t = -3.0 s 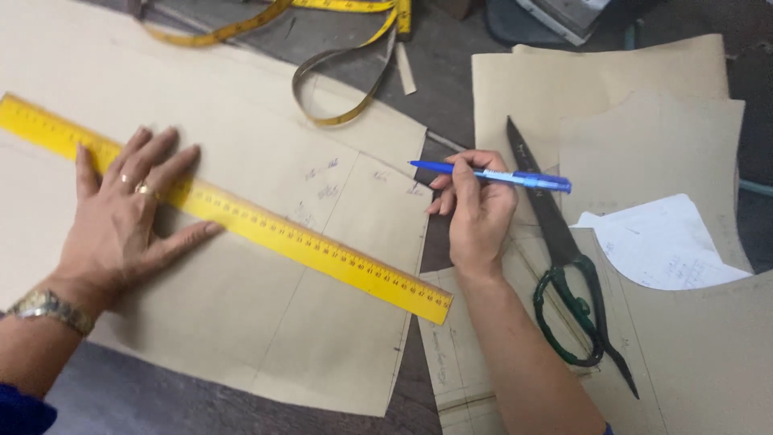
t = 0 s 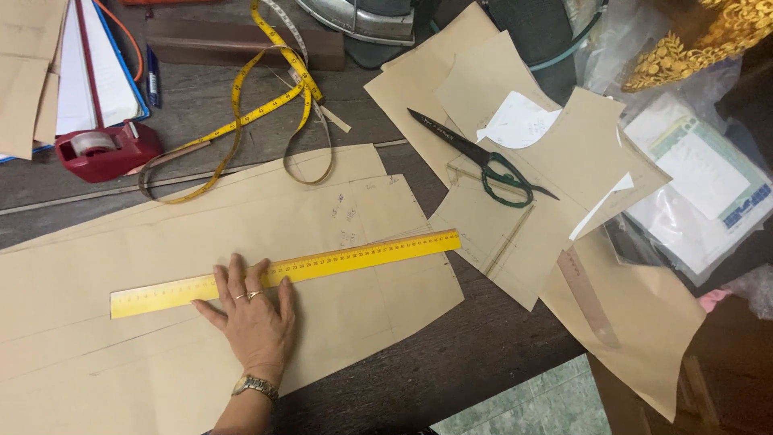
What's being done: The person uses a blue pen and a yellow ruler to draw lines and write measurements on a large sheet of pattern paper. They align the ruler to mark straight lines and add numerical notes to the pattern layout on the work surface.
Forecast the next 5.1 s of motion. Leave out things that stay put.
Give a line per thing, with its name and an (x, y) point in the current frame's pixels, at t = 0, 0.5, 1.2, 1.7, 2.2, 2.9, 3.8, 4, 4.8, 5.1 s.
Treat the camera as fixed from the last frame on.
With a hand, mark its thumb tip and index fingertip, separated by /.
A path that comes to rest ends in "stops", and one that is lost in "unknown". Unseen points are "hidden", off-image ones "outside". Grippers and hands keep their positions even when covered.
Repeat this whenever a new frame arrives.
yellow ruler: (285, 272) (285, 275) (295, 279) (295, 279) (293, 280) (303, 278) (272, 257) stops
blue ballpoint pen: hidden hidden (474, 223) (464, 222) (459, 221) (482, 221) (491, 195) (484, 192) (462, 185) (472, 184)
left hand: (284, 284)/(263, 265) (281, 286)/(259, 268) (296, 290)/(273, 266) (298, 289)/(274, 264) (297, 289)/(275, 265) (347, 293)/(325, 262) (325, 241)/(326, 229) (323, 245)/(319, 231) stops

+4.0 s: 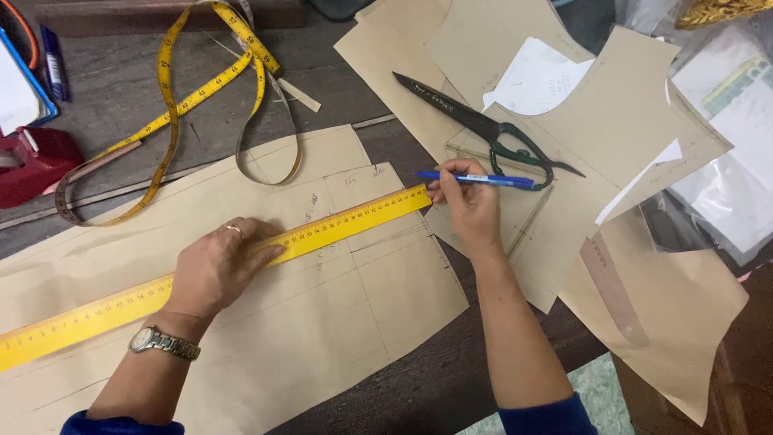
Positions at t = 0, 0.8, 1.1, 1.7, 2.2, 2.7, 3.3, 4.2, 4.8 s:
yellow ruler: (215, 275) (213, 273) (214, 272) (227, 292) (220, 314) stops
blue ballpoint pen: (475, 179) (447, 171) (459, 168) (508, 203) (489, 207) (480, 208) (468, 209) (451, 209) (472, 222)
left hand: (280, 256)/(275, 238) (278, 252)/(274, 238) (278, 251)/(274, 236) (255, 271)/(246, 256) (282, 288)/(271, 282) (280, 288)/(273, 278) (278, 288)/(274, 277) (282, 308)/(258, 301) (281, 303)/(252, 296)
right hand: (443, 173)/(439, 173) (420, 179)/(418, 180) (433, 177)/(429, 177) (479, 194)/(474, 197) (460, 204)/(456, 205) (452, 207)/(447, 210) (439, 212)/(437, 215) (420, 201)/(420, 198) (443, 216)/(440, 213)

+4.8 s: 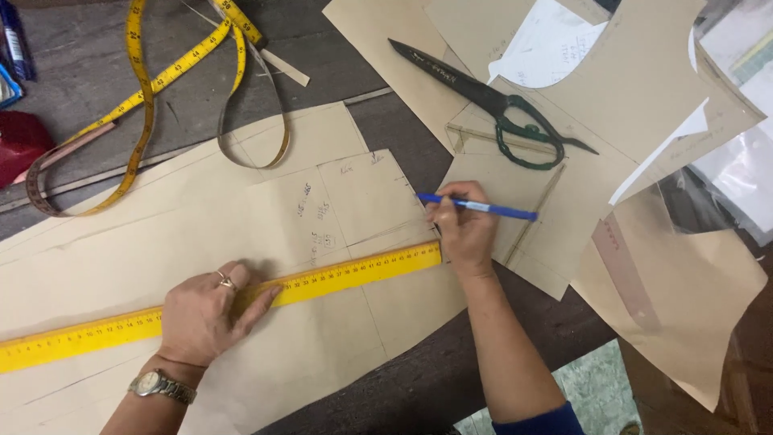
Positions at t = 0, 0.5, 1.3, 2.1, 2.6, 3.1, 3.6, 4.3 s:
yellow ruler: (215, 306) (215, 310) (235, 330) (232, 339) (231, 340) (230, 328) (218, 323) (265, 372)
blue ballpoint pen: (476, 205) (469, 216) (521, 244) (494, 221) (479, 218) (504, 249) (480, 261) (538, 280)
left hand: (275, 294)/(245, 286) (273, 293)/(245, 284) (290, 301)/(258, 307) (294, 302)/(262, 314) (294, 302)/(261, 314) (278, 301)/(253, 297) (250, 286)/(222, 295) (303, 354)/(286, 338)
right hand: (444, 199)/(442, 196) (437, 211)/(434, 210) (490, 230)/(484, 229) (461, 226)/(458, 226) (448, 229)/(445, 229) (471, 237)/(468, 232) (451, 249)/(448, 242) (505, 262)/(503, 256)

